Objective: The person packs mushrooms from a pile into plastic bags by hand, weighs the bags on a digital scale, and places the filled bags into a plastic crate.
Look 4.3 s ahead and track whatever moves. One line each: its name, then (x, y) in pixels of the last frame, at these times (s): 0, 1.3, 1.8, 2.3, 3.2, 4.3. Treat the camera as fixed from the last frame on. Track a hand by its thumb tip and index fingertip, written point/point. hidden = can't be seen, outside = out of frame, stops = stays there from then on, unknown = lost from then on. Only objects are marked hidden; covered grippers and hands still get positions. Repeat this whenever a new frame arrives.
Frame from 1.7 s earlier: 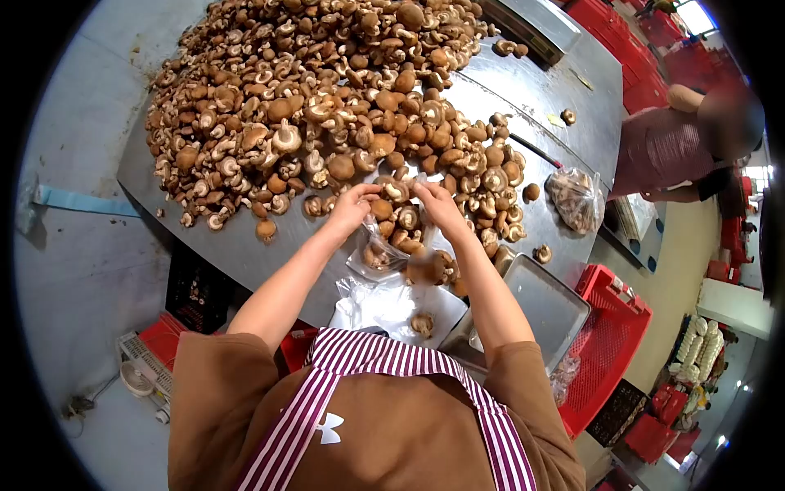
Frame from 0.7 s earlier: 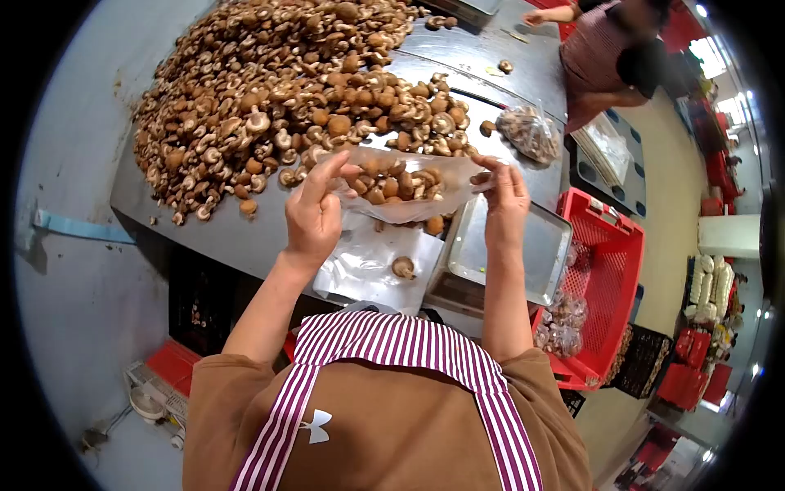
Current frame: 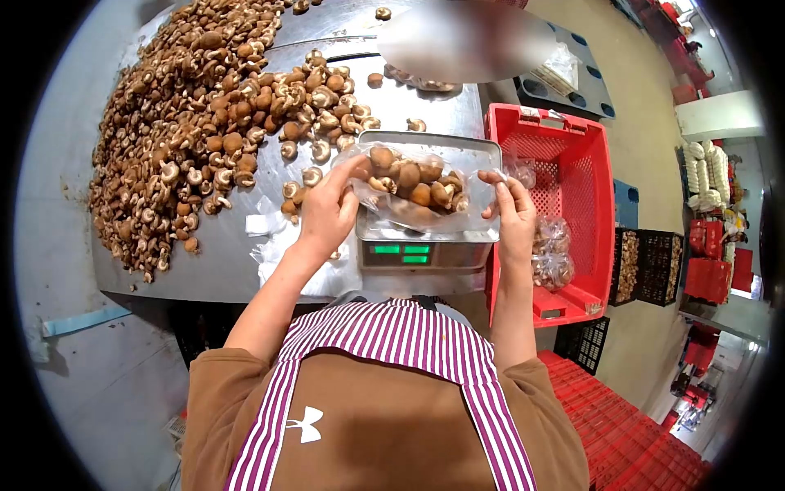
clear plastic bag of mushrooms: (415, 187) (428, 193) (418, 195) (418, 197) (445, 196) (418, 206)
shiitake mushroom: hidden (353, 156) (293, 159) hidden hidden hidden
left hand: (345, 192)/(364, 159) (363, 169)/(348, 155) (297, 163)/(270, 146) (371, 162)/(365, 162) (427, 204)/(428, 169) (364, 217)/(355, 204)
right hand: (501, 184)/(488, 177) (510, 194)/(499, 186) (507, 200)/(498, 189) (484, 207)/(487, 187) (468, 216)/(463, 200) (475, 178)/(488, 143)

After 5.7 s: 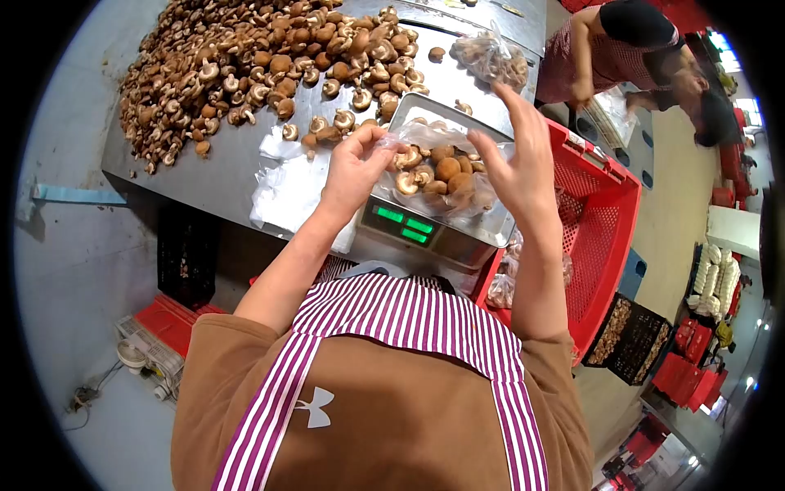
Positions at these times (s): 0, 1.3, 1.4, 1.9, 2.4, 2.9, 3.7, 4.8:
clear plastic bag of mushrooms: (438, 169) (482, 172) (474, 164) (455, 172) (475, 171) (505, 196) (564, 243) hidden
left hand: (395, 145)/(396, 146) (469, 157)/(478, 165) (478, 173)/(485, 182) (425, 138)/(426, 129) (472, 185)/(473, 188) (509, 173)/(516, 151) (403, 234)/(408, 222) (278, 184)/(272, 174)
right hand: (475, 137)/(502, 92) (522, 185)/(507, 172) (513, 182)/(499, 165) (482, 203)/(485, 200) (497, 168)/(482, 162) (490, 223)/(510, 213) (559, 256)/(561, 252) (314, 186)/(314, 181)

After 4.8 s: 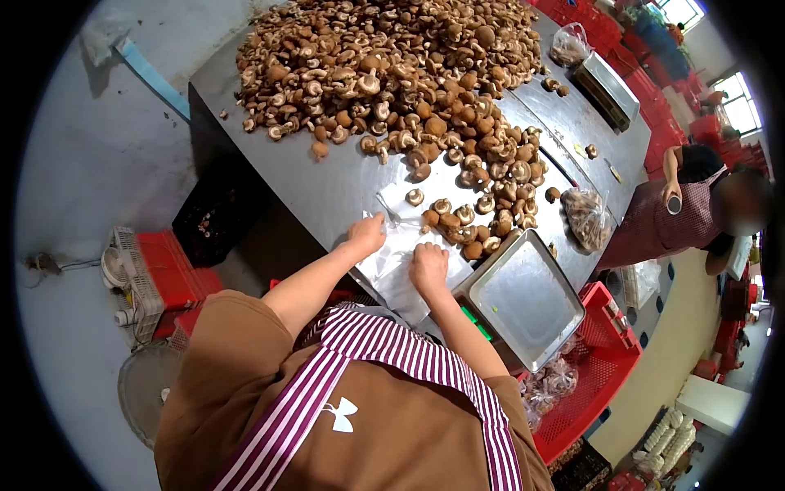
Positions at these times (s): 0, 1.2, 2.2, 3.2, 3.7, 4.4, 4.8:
clear plastic bag of mushrooms: (399, 258) (427, 242) (431, 210) (422, 215) (432, 203) (398, 194) (403, 160)
left hand: (382, 235)/(380, 222) (437, 207)/(431, 214) (417, 181)/(423, 181) (394, 202)/(393, 177) (389, 205)/(393, 199) (345, 176)/(356, 176) (365, 120)/(376, 129)
right hand: (418, 258)/(419, 255) (427, 247)/(428, 236) (442, 214)/(445, 210) (449, 206)/(455, 219) (479, 222)/(478, 209) (462, 189)/(451, 184) (453, 158)/(442, 162)

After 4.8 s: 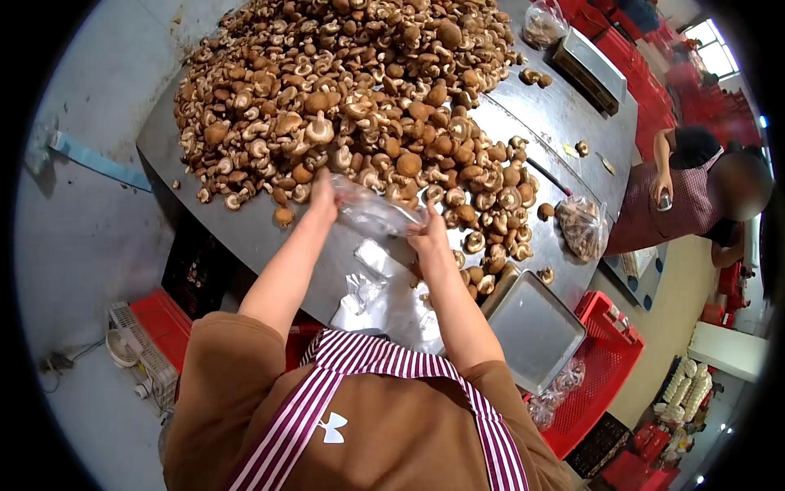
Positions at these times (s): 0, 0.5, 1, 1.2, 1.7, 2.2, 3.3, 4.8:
clear plastic bag of mushrooms: (377, 211) (383, 181) (385, 178) (389, 184) (395, 230) (518, 309) (546, 380) (537, 360)
left hand: (325, 171)/(340, 178) (334, 149)/(346, 155) (360, 128)/(358, 139) (377, 148)/(379, 148) (352, 211)/(360, 203) (472, 319)/(487, 307) (526, 373)/(532, 357) (524, 305)/(523, 308)
right hand: (432, 199)/(420, 205) (438, 149)/(434, 157) (417, 138)/(429, 143) (410, 156)/(420, 148) (458, 228)/(450, 223) (586, 330)/(586, 321) (565, 394)/(576, 386) (529, 408)/(535, 404)

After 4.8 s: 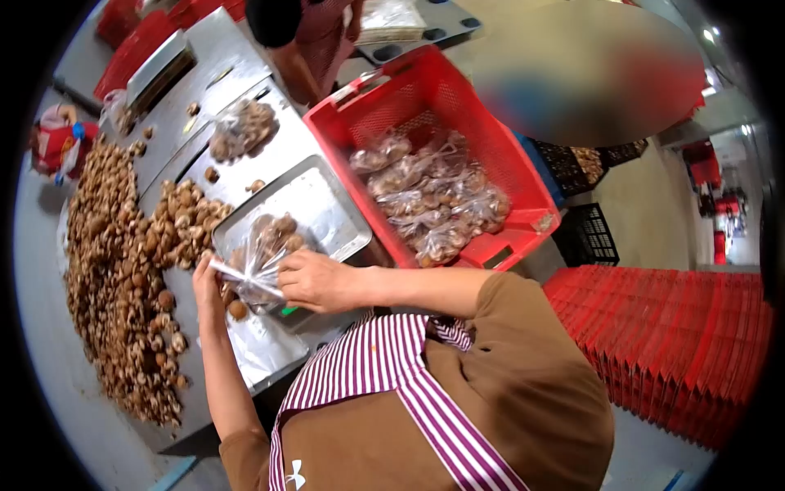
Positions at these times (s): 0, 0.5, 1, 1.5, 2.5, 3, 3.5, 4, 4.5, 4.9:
clear plastic bag of mushrooms: (264, 260) (266, 262) (273, 273) (276, 254) (442, 135) (432, 133) (433, 145) hidden hidden hidden
left hand: (213, 260)/(219, 258) (195, 273)/(199, 283) (227, 279)/(235, 275) (246, 264)/(258, 240) (315, 267)/(317, 252) (311, 242)/(312, 232) (274, 298)/(275, 291) (231, 354)/(228, 355) (237, 358)/(238, 358) (246, 368)/(250, 371)
right hand: (290, 301)/(290, 291) (286, 228)/(279, 245) (242, 244)/(246, 254) (280, 273)/(275, 226) (415, 135)/(414, 131) (415, 127)/(418, 125) (411, 139)/(412, 133) (135, 417)/(150, 426) (157, 435)/(174, 441) (248, 362)/(249, 352)

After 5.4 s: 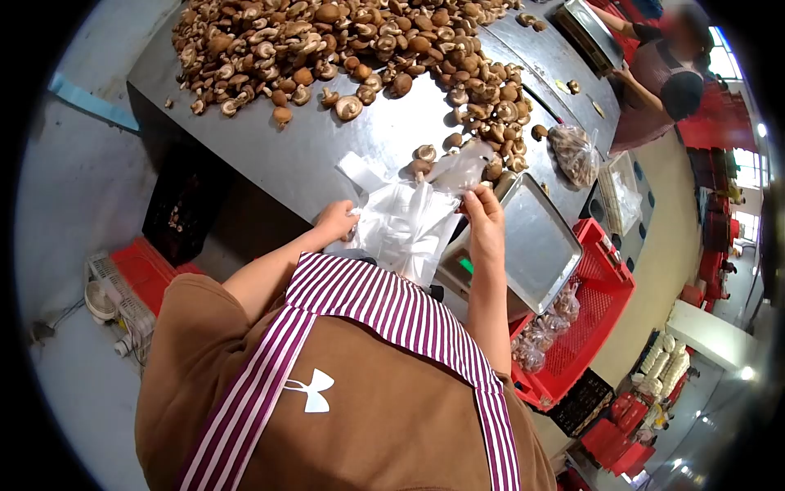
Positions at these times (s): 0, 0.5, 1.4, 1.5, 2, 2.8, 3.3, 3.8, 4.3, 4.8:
empty clear plastic bag: (423, 209) (405, 205) (405, 201) (401, 197) (402, 203) (403, 183) (401, 182) (414, 190) (419, 198) (383, 212)
handful of brown mushrooms: hidden hidden hidden hidden hidden (377, 74) (382, 68) (381, 74) (379, 81) (365, 108)
left hand: (358, 217)/(352, 213) (402, 197)/(389, 186) (347, 180)/(343, 179) (356, 182)/(354, 164) (382, 182)/(385, 178) (373, 59)/(379, 65) (391, 66)/(384, 67) (403, 64)/(386, 65) (392, 66)/(393, 66) (348, 95)/(360, 91)
right hand: (463, 193)/(456, 191) (415, 188)/(415, 186) (481, 178)/(475, 179) (460, 179)/(453, 181) (431, 188)/(425, 182) (426, 178)/(419, 179) (427, 178)/(418, 179) (416, 192)/(409, 193) (417, 195)/(410, 197) (399, 220)/(392, 220)

